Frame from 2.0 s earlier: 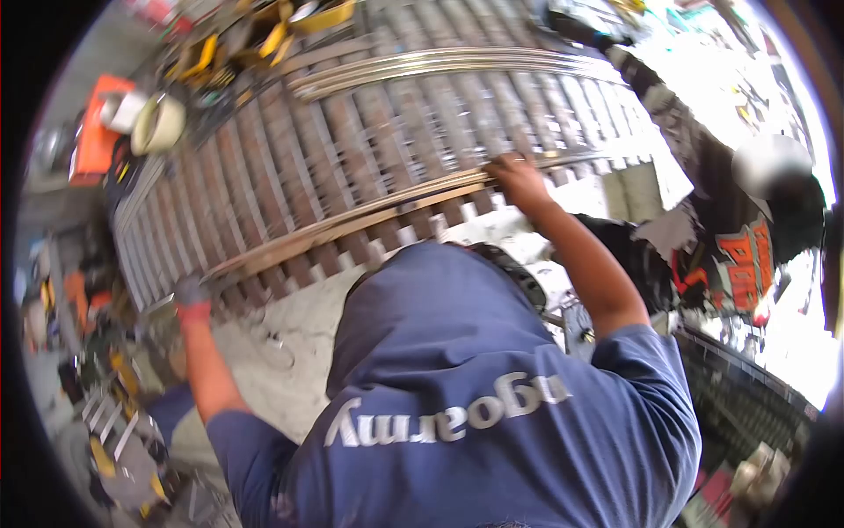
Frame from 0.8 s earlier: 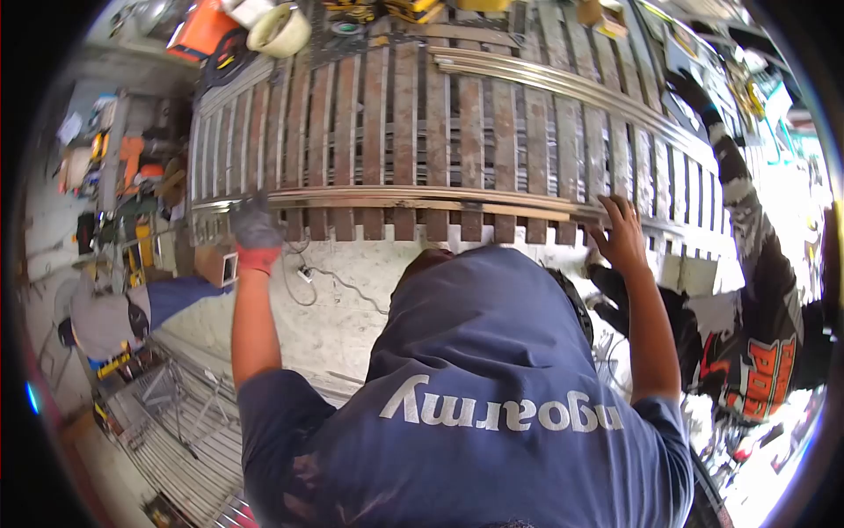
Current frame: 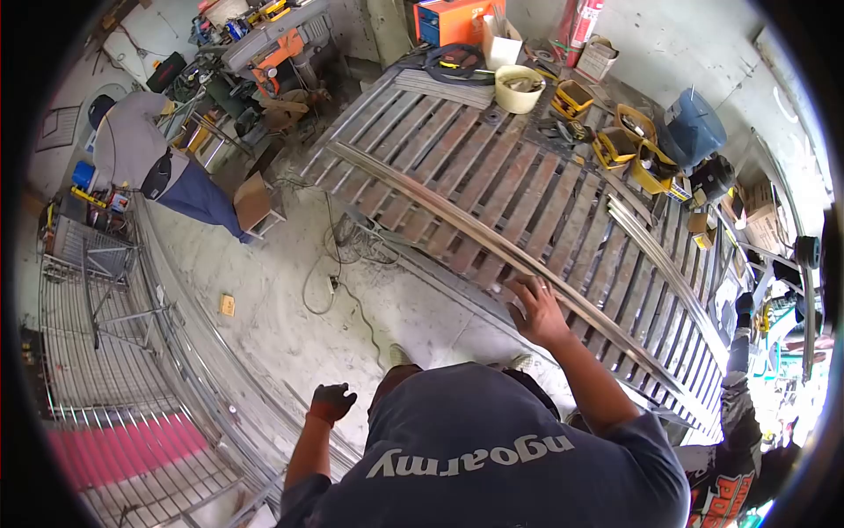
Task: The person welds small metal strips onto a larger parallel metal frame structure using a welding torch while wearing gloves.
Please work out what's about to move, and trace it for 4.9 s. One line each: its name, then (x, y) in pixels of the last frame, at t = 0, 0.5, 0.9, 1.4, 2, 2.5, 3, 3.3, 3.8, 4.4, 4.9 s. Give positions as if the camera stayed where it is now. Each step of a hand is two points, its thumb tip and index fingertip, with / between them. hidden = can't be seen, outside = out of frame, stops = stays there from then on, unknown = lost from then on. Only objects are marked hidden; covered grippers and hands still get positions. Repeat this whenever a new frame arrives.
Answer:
left hand: (355, 396)/(345, 386) (300, 369)/(294, 365) (269, 333)/(265, 331) (263, 178)/(261, 182) (409, 11)/outside (415, 10)/outside (434, 21)/(434, 31) (430, 18)/(428, 23) outside outside outside
right hand: (512, 307)/(509, 283) (427, 213)/(415, 190) (385, 150)/(378, 130) (399, 100)/(419, 95) (399, 99)/(419, 93) (399, 98)/(418, 95) (398, 98)/(416, 97) stops

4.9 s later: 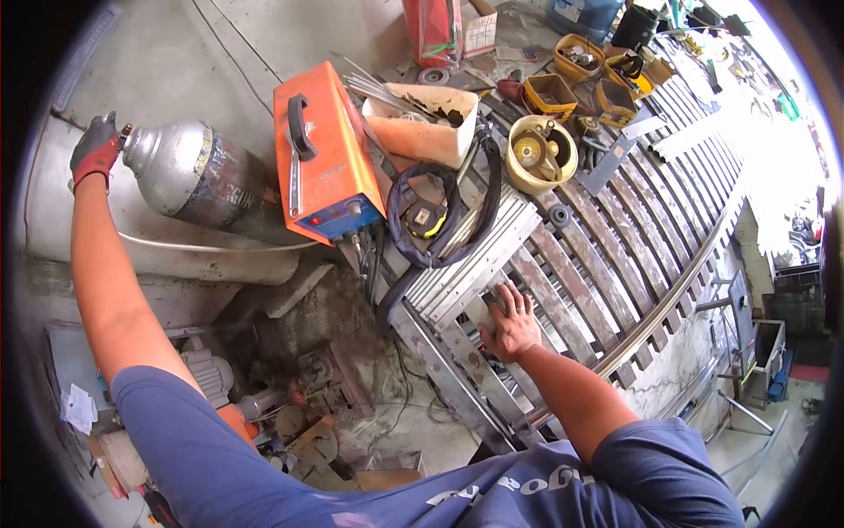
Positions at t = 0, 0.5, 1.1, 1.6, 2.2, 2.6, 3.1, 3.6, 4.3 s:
black welding torch with hose: (487, 137) (487, 137) (487, 137) (487, 137) (477, 120) (526, 87) (653, 225) (730, 316) hidden
left hand: (109, 125)/(107, 121) (113, 116)/(102, 122) (111, 122)/(106, 136) (419, 112)/(418, 103) (497, 139)/(487, 142) (535, 128)/(523, 124) (611, 294)/(620, 270) (671, 379)/(703, 365) (408, 282)/(402, 264)
right hand: (484, 330)/(492, 305) (484, 330)/(492, 304) (484, 331)/(493, 308) (485, 331)/(493, 308) (487, 331)/(494, 308) (484, 332)/(492, 309) (487, 330)/(493, 297) (706, 307)/(688, 311) unknown

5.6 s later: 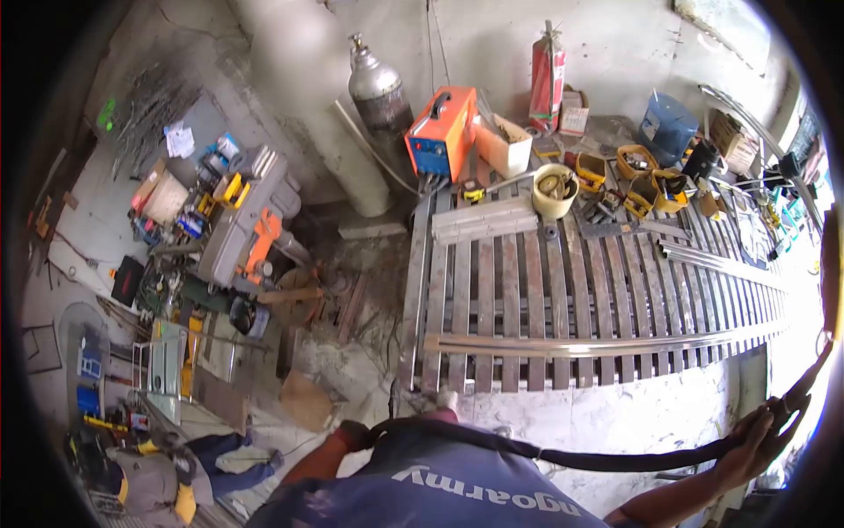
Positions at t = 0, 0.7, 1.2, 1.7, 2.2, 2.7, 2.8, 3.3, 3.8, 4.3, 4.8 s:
black welding torch with hose: (795, 396) (766, 410) hidden hidden hidden hidden hidden hidden hidden (350, 249) (406, 425)
left hand: (371, 441)/(365, 442) (295, 185)/(290, 193) (314, 68)/(309, 64) (325, 59)/(321, 65) (323, 55)/(320, 64) (314, 57)/(315, 70) (319, 58)/(317, 68) (321, 59)/(319, 66) (338, 87)/(326, 85) (454, 289)/(450, 283) (484, 361)/(477, 352)
right hand: (773, 412)/(797, 400) (717, 423)/(742, 419) (503, 462)/outside (401, 455)/outside (439, 372)/outside (478, 356)/outside (485, 363)/(591, 526) (504, 355)/(602, 496) (482, 363)/(589, 505) (365, 317)/(368, 256) (421, 459)/(433, 411)

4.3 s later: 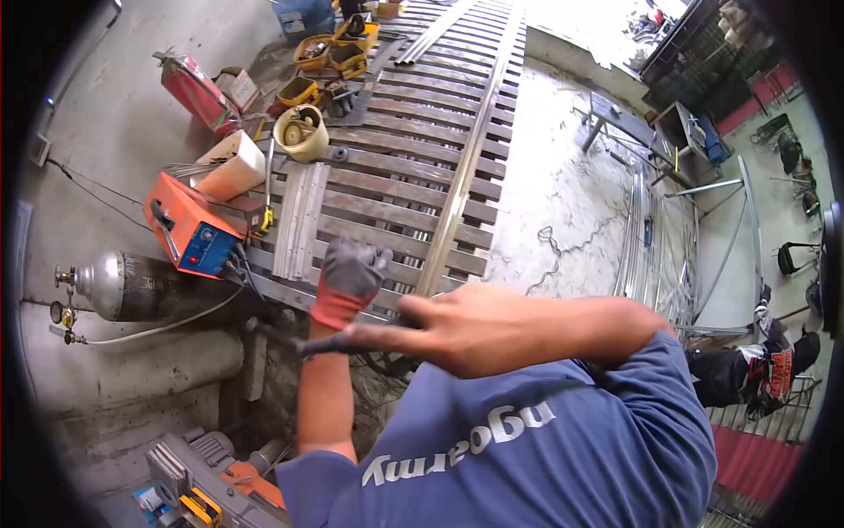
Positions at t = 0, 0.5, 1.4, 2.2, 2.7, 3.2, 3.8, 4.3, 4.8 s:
black welding torch with hose: (336, 345) (558, 302) (751, 104) outside outside outside outside outside outside
left hand: (386, 253)/(375, 258) (474, 242)/(461, 248) (553, 208)/(546, 205) (542, 101)/(536, 95) (558, 119)/(558, 122) (605, 141)/(605, 149) (606, 118)/(604, 126) (564, 60)/(553, 61) (550, 35)/(534, 23)
right hand: (437, 344)/(353, 321) (602, 298)/(577, 263) (745, 105)/(747, 109) outside outside outside outside outside outside

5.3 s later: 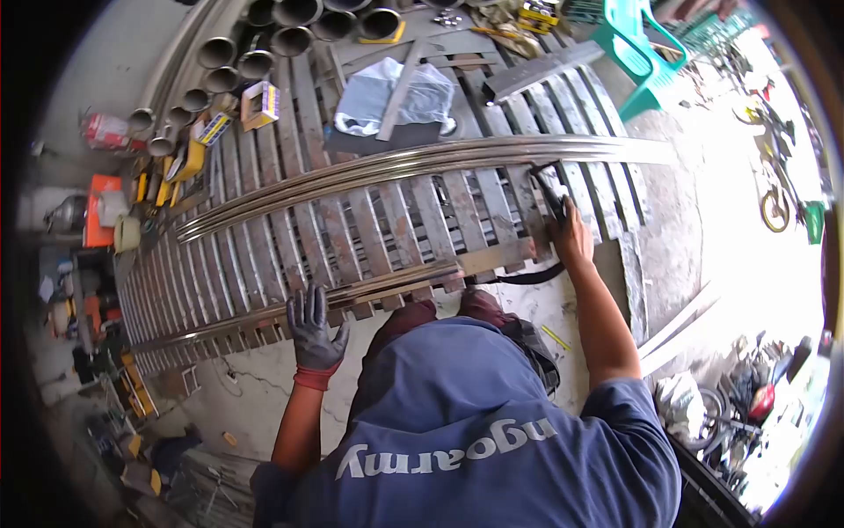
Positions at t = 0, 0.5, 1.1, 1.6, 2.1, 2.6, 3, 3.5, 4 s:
small metal end cap: hidden hidden hidden hidden (439, 33) (438, 111) (474, 270) (490, 325) hidden
left hand: (346, 324)/(318, 288) (396, 322)/(372, 292) (364, 341)/(341, 317) (367, 374)/(340, 356) (360, 387)/(329, 374) (355, 332)/(341, 311) (435, 308)/(449, 280) (462, 366)/(475, 353) (371, 374)/(370, 375)
right hand: (549, 222)/(569, 196) (541, 230)/(556, 202) (524, 100)/(523, 92) (455, 22)/(453, 22) (454, 26)/(454, 29) (481, 84)/(482, 77) (504, 285)/(498, 276) (479, 376)/(485, 366) (572, 321)/(573, 319)

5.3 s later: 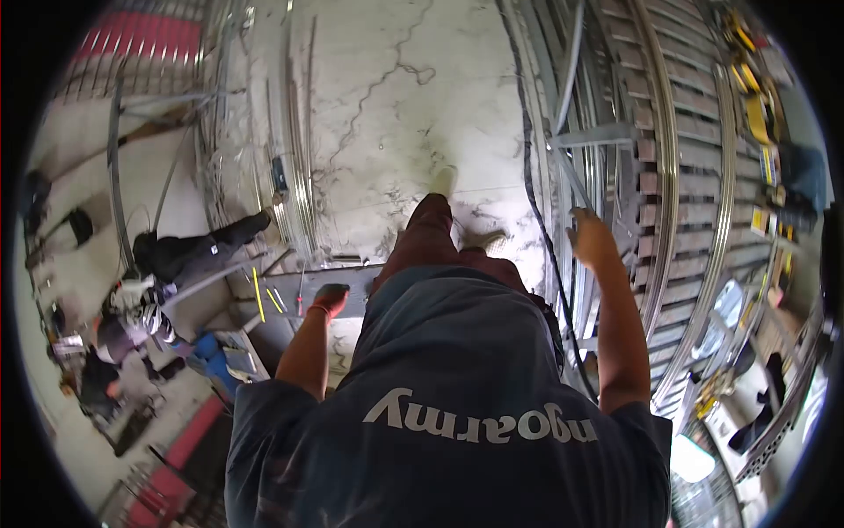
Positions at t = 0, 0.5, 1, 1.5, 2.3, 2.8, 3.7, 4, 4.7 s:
small metal end cap: hidden hidden (374, 125) (391, 125) (441, 129) (528, 299) (633, 381) (644, 365) (639, 361)
left hand: (346, 291)/(346, 292) (348, 258)/(343, 253) (360, 165)/(354, 170) (384, 149)/(380, 150) (436, 145)/(440, 139) (516, 304)/(559, 301) (630, 375)/(651, 377) (635, 365)/(652, 364) (637, 361)/(646, 364)
right hand: (570, 231)/(573, 213) (527, 157)/(532, 135) (612, 54)/(619, 24) (625, 60)/(621, 33) (616, 59)/(621, 33) (524, 321)/(510, 311) (628, 384)/(634, 380) (637, 366)/(644, 363) (641, 390)/(645, 389)

